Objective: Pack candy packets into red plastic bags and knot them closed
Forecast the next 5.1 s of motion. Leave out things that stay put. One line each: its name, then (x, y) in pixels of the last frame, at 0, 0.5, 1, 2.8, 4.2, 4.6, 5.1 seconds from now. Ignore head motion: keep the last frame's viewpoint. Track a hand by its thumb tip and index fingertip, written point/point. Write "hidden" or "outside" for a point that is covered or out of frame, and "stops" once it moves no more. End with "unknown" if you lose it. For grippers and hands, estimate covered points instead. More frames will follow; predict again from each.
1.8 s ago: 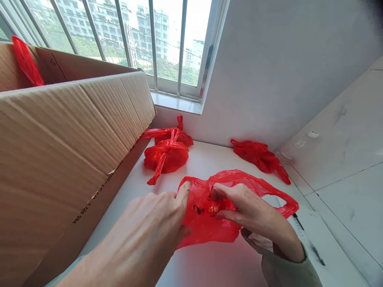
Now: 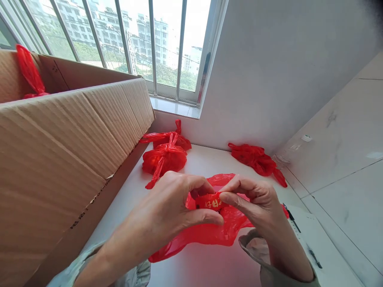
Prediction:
red plastic bag: (209, 226) (209, 226) (209, 226) (215, 210) (204, 221) stops
small red candy packet: (210, 203) (210, 201) (207, 196) hidden (222, 193) (221, 192) (208, 185)
left hand: (219, 213)/(206, 207) (210, 203)/(203, 214) (213, 196)/(202, 208) (180, 207)/(204, 190) (212, 186)/(213, 201) (217, 184)/(213, 198) (217, 188)/(217, 190)

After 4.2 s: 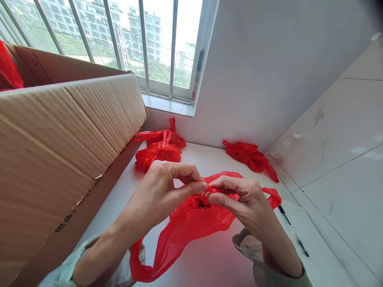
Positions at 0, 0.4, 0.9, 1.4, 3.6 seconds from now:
red plastic bag: (197, 219) (197, 219) (197, 219) (202, 208) (205, 234)
small red candy packet: (210, 190) (209, 189) (196, 183) (198, 169) (190, 168)
left hand: (204, 184)/(206, 199) (209, 182)/(205, 196) (209, 186)/(210, 188) (153, 244)/(184, 210) unknown
right hand: (206, 197)/(201, 199) (212, 187)/(214, 203) (210, 186)/(205, 196) (205, 165)/(210, 169) (303, 200)/(304, 189)

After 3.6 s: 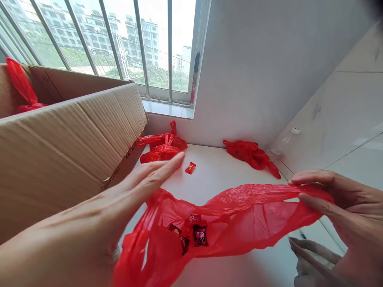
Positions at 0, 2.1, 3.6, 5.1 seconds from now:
red plastic bag: (206, 227) (213, 238) (224, 194) (142, 188)

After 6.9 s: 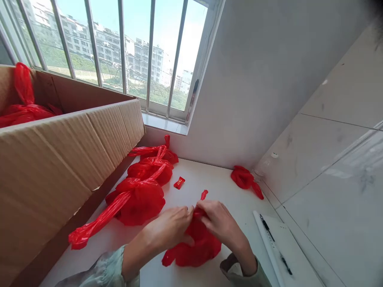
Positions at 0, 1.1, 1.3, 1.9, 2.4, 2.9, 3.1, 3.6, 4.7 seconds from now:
red plastic bag: (196, 243) (196, 221) (197, 224) (193, 222) (187, 224) (187, 223) (192, 221) (191, 229) (196, 226)
left hand: (188, 242)/(190, 224) (185, 205)/(184, 209) (189, 215)/(193, 210) (182, 204)/(178, 203) (184, 205)/(191, 201) (183, 198)/(182, 202) (185, 188)/(185, 192) (195, 199)/(185, 208) (178, 176)/(171, 184)
right hand: (205, 216)/(201, 222) (207, 204)/(204, 205) (206, 206)/(204, 210) (218, 204)/(218, 208) (198, 201)/(197, 190) (211, 204)/(203, 201) (223, 213)/(208, 199) (203, 222)/(203, 219) (232, 218)/(236, 223)

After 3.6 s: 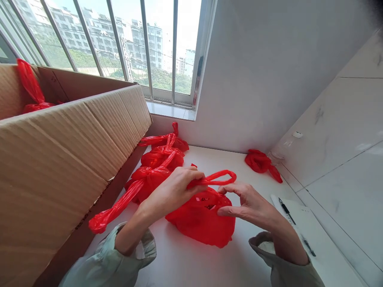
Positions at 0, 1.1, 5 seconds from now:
red plastic bag: (205, 215) (210, 214) (216, 231)
left hand: (206, 184)/(197, 194) (186, 162)/(180, 170) (167, 211)/(196, 189)
right hand: (217, 207)/(216, 203) (249, 204)/(254, 209) (212, 228)/(200, 216)

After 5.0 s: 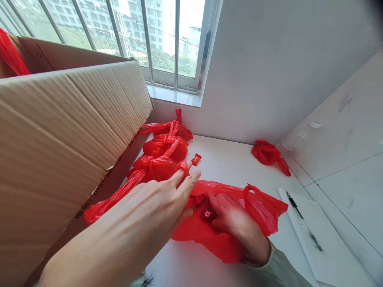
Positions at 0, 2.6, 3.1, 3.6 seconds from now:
red plastic bag: (221, 223) (222, 218) (225, 216) (225, 216)
dark maroon snack packet: (206, 212) (220, 191) (217, 195) (214, 202)
left hand: (170, 203)/(202, 181) (186, 202)/(211, 180) unknown
right hand: (216, 219)/(204, 206) (212, 184)/(211, 179) (227, 186)/(231, 186) (230, 189)/(237, 193)

